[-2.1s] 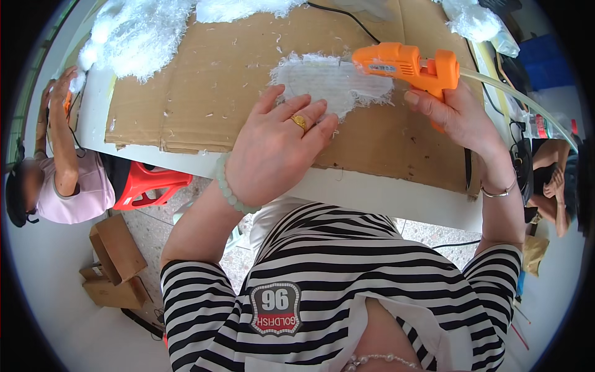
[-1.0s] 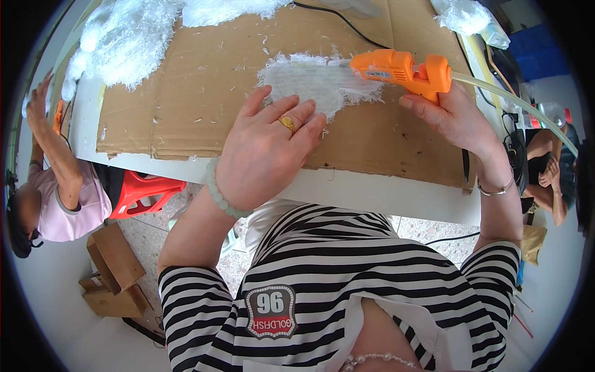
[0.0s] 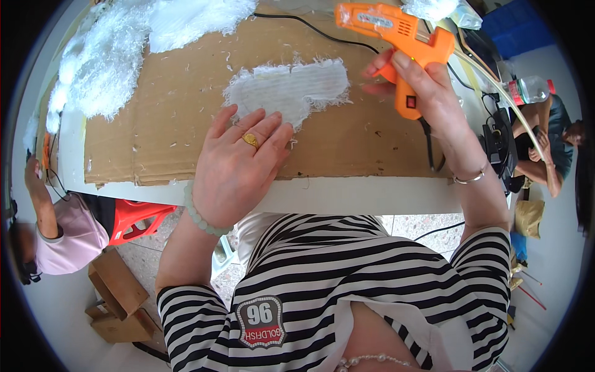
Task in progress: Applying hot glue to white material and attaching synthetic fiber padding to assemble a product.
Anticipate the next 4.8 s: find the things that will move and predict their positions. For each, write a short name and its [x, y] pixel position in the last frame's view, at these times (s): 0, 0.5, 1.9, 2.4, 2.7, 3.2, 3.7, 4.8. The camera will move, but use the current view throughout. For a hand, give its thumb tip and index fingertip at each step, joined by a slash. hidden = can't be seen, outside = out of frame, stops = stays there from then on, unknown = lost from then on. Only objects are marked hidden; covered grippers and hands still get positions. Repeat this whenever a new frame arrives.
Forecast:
orange hot glue gun: [403, 33] [380, 24] [405, 73] [397, 71] [391, 70] [376, 69] [372, 69] [373, 33]
right hand: [394, 56]/[374, 65] [370, 36]/[349, 48] [400, 105]/[396, 98] [393, 98]/[399, 94] [390, 99]/[393, 90] [376, 99]/[378, 79] [372, 100]/[373, 81] [369, 40]/[338, 55]

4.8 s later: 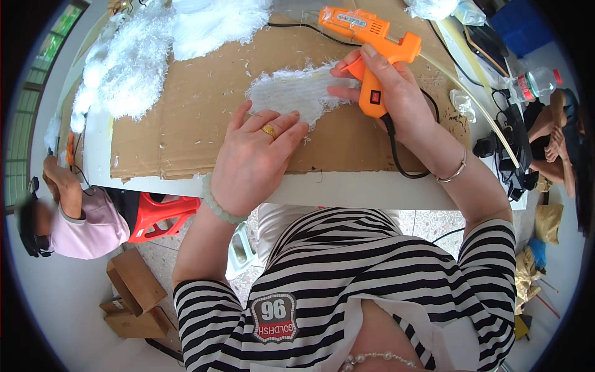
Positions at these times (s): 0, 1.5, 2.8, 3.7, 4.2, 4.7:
orange hot glue gun: [375, 36] [375, 49] [393, 41] stops
white fuzzy fabric piece: [299, 93] [305, 98] [317, 94] [324, 95] [319, 96] [304, 99]
left hand: [290, 139]/[300, 127] [286, 70]/[296, 60] [294, 76]/[309, 66] [308, 78]/[330, 72] [287, 81]/[310, 75] [254, 79]/[277, 69]
right hand: [371, 43]/[345, 59] [363, 56]/[344, 64] [382, 44]/[364, 51] unknown

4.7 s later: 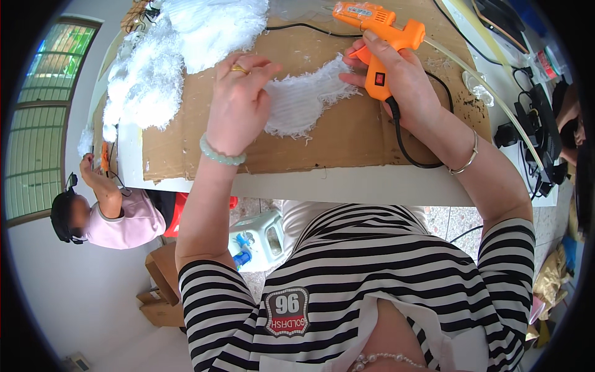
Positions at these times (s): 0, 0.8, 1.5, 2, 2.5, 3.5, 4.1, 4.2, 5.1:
orange hot glue gun: [382, 27] [382, 27] [334, 55] [321, 69] [323, 67] [327, 79] [344, 43] [347, 34] [361, 35]
white fuzzy fabric piece: [303, 99] [299, 100] [285, 106] [283, 112] [284, 112] [285, 115] [285, 107] [285, 106] [298, 100]
left hand: [256, 85]/[276, 72] [243, 101]/[258, 87] [235, 110]/[237, 103] [257, 100]/[258, 99] [258, 98]/[259, 97] [257, 97]/[259, 96] [257, 99]/[259, 98] [259, 99]/[264, 96] [257, 123]/[252, 115]
right hand: [371, 31]/[356, 46] [374, 30]/[357, 44] [335, 83]/[330, 81] [322, 101]/[332, 94] [327, 95]/[344, 96] [334, 110]/[345, 106] [347, 76]/[354, 88] [344, 57]/[342, 80] [354, 47]/[343, 67]

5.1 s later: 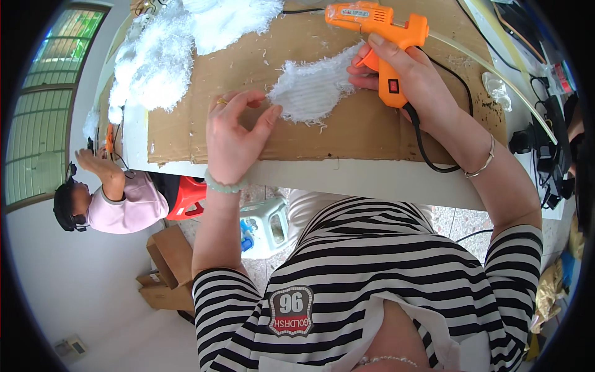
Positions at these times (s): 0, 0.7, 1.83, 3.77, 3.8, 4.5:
orange hot glue gun: [382, 25] [412, 9] [387, 14] [339, 74] [340, 74] [373, 35]
white fuzzy fabric piece: [314, 86] [329, 83] [329, 67] [303, 94] [303, 94] [315, 82]
left hand: [268, 108]/[263, 100] [279, 119]/[276, 104] [356, 120]/[350, 92] [275, 97]/[270, 89] [275, 97]/[270, 89] [283, 93]/[282, 85]
right hand: [375, 37]/[361, 57] [396, 6]/[377, 21] [376, 26]/[365, 43] [347, 106]/[350, 90] [347, 106]/[350, 91] [371, 57]/[370, 69]

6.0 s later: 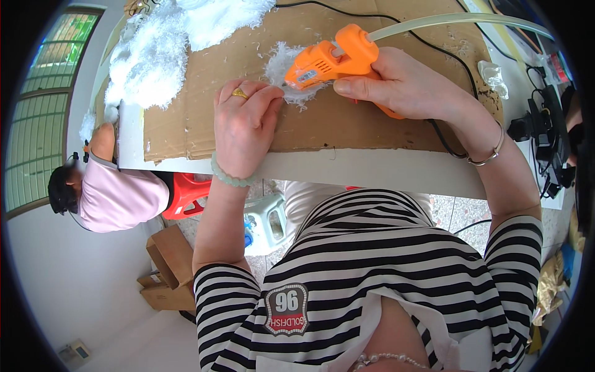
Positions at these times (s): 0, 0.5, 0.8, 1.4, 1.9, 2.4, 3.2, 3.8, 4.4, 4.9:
orange hot glue gun: [333, 63] [336, 67] [343, 68] [361, 64] [379, 9] [363, 14] [364, 15] [366, 16] outside outside
white fuzzy fabric piece: [297, 67] [298, 67] [301, 65] [311, 63] [316, 65] [322, 59] [313, 55] stops
left hand: [276, 100]/[278, 94] [275, 99]/[278, 94] [276, 97]/[279, 92] [279, 91]/[279, 89] [293, 107]/[298, 89] [293, 77]/[291, 74] [273, 80]/[271, 53] [246, 58]/[243, 33] [291, 73]/[299, 64] [284, 67]/[293, 53]
right hand: [337, 87]/[354, 88] [340, 94]/[360, 88] [348, 93]/[368, 88] [373, 95]/[386, 88] [382, 17]/[370, 49] [358, 30]/[349, 41] [361, 30]/[349, 44] [365, 28]/[351, 44] outside/[324, 17] [341, 3]/[327, 18]

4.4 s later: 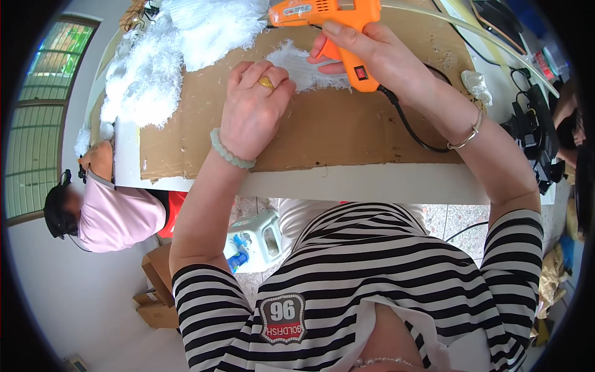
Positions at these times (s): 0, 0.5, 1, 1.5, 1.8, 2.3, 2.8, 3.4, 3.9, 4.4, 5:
orange hot glue gun: [331, 13] [335, 16] [333, 18] [331, 17] [333, 18] [330, 21] [372, 17] [365, 81] [361, 86] [350, 90] [338, 78]
white fuzzy fabric piece: [303, 71] [306, 73] [309, 68] [308, 71] [307, 68] [304, 79] [310, 80] [307, 92] [304, 94] stops
left hand: [284, 95]/[291, 86] [277, 89]/[286, 75] [293, 89]/[300, 85] [289, 90]/[293, 84] [296, 95]/[309, 86] [293, 108]/[298, 104] [287, 107]/[297, 96] [285, 132]/[293, 118] [285, 138]/[292, 124] stops
right hand: [328, 21]/[314, 40] [330, 26]/[317, 40] [328, 25]/[316, 47] [323, 30]/[316, 54] [326, 30]/[317, 53] [326, 26]/[310, 48] [369, 29]/[347, 40] [371, 108]/[369, 97] [368, 111]/[368, 100] [363, 116]/[361, 101] [351, 107]/[355, 94]

